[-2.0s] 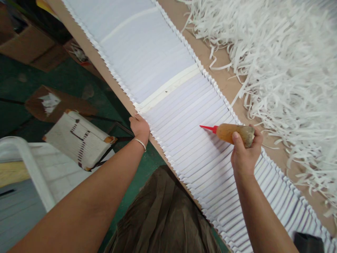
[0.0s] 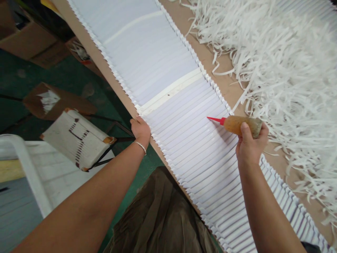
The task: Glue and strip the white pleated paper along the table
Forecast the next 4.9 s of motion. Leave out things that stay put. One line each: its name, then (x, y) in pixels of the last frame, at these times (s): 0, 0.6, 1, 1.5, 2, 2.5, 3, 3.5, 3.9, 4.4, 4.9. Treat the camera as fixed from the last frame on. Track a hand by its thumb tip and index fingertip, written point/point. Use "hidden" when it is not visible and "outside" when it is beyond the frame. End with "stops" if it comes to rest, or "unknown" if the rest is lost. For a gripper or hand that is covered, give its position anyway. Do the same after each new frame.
amber glue bottle with red nozzle: (239, 126) (201, 150) (206, 152) (252, 112) (242, 116) (217, 133) (190, 149) (224, 122) (246, 104) (232, 115) (204, 133)
right hand: (244, 125)/(256, 121) (201, 154)/(218, 142) (201, 161)/(221, 150) (257, 110)/(270, 110) (248, 114)/(259, 112) (219, 135)/(236, 125) (188, 153)/(205, 139) unknown

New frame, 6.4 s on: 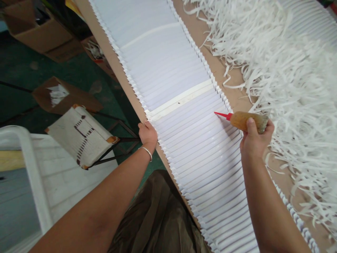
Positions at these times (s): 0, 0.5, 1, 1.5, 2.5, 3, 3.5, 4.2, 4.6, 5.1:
amber glue bottle with red nozzle: (245, 122) (217, 138) (193, 150) (251, 125) (235, 122) (205, 138) (202, 144) (253, 127) (250, 108) (242, 111)
left hand: (145, 122)/(148, 125) (146, 123)/(148, 125) (146, 123)/(148, 126) (146, 123)/(148, 126) (146, 122)/(148, 125) (146, 122)/(148, 125) (147, 122)/(149, 125) (125, 85)/(128, 92) stops
right hand: (251, 121)/(263, 118) (219, 140)/(235, 132) (189, 154)/(207, 140) (252, 126)/(274, 122) (239, 122)/(254, 118) (204, 140)/(222, 130) (194, 153)/(215, 140) (266, 124)/(268, 124) (258, 103)/(265, 106) (249, 106)/(259, 107)

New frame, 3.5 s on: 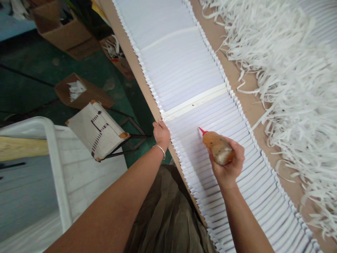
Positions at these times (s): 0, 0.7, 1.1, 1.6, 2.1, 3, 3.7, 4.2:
amber glue bottle with red nozzle: (216, 146) (267, 133) (263, 114) (255, 117) (233, 127) (213, 138) (255, 111) hidden
left hand: (160, 121)/(161, 125) (141, 86)/(143, 93) stops
right hand: (207, 155)/(231, 144) (280, 132)/(281, 131) (272, 110)/(279, 113) (263, 113)/(272, 114) (238, 126)/(252, 124) (203, 147)/(228, 133) (262, 107)/(272, 109) unknown

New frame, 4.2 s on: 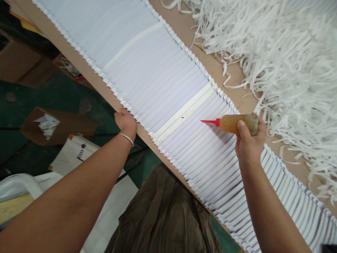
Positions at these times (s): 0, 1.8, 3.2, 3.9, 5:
amber glue bottle with red nozzle: hidden (248, 103) (194, 153) (249, 99) (211, 131)

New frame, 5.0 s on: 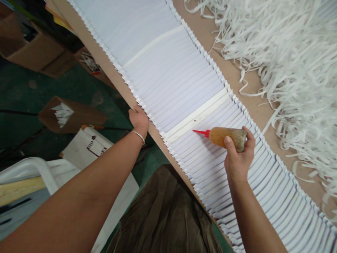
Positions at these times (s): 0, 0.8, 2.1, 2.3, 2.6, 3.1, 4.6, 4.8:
amber glue bottle with red nozzle: (224, 138) (235, 139) (238, 118) (229, 126) (216, 136) (196, 148) (247, 103) (238, 110)
right hand: (226, 140)/(243, 129) (226, 145)/(259, 133) (245, 117)/(258, 112) (233, 125)/(248, 118) (217, 138)/(235, 127) (194, 154)/(212, 138) (253, 101)/(265, 97) (243, 108)/(257, 103)

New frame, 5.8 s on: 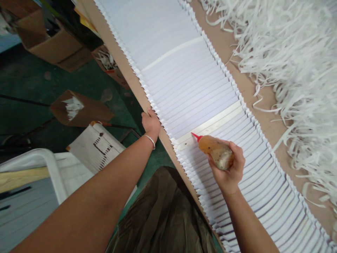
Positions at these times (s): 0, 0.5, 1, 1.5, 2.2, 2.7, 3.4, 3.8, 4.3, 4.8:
amber glue bottle with red nozzle: (214, 150) (272, 109) (265, 109) (243, 122) (205, 143) (269, 106) (257, 104) (238, 116) (210, 131) (229, 127)
right hand: (207, 158)/(233, 145) (279, 106)/(295, 105) (271, 106)/(286, 105) (249, 121)/(265, 115) (204, 146)/(223, 132) (279, 103)/(290, 102) (266, 101)/(278, 100) (243, 115)/(259, 109) (211, 132)/(228, 121) (220, 135)/(252, 119)

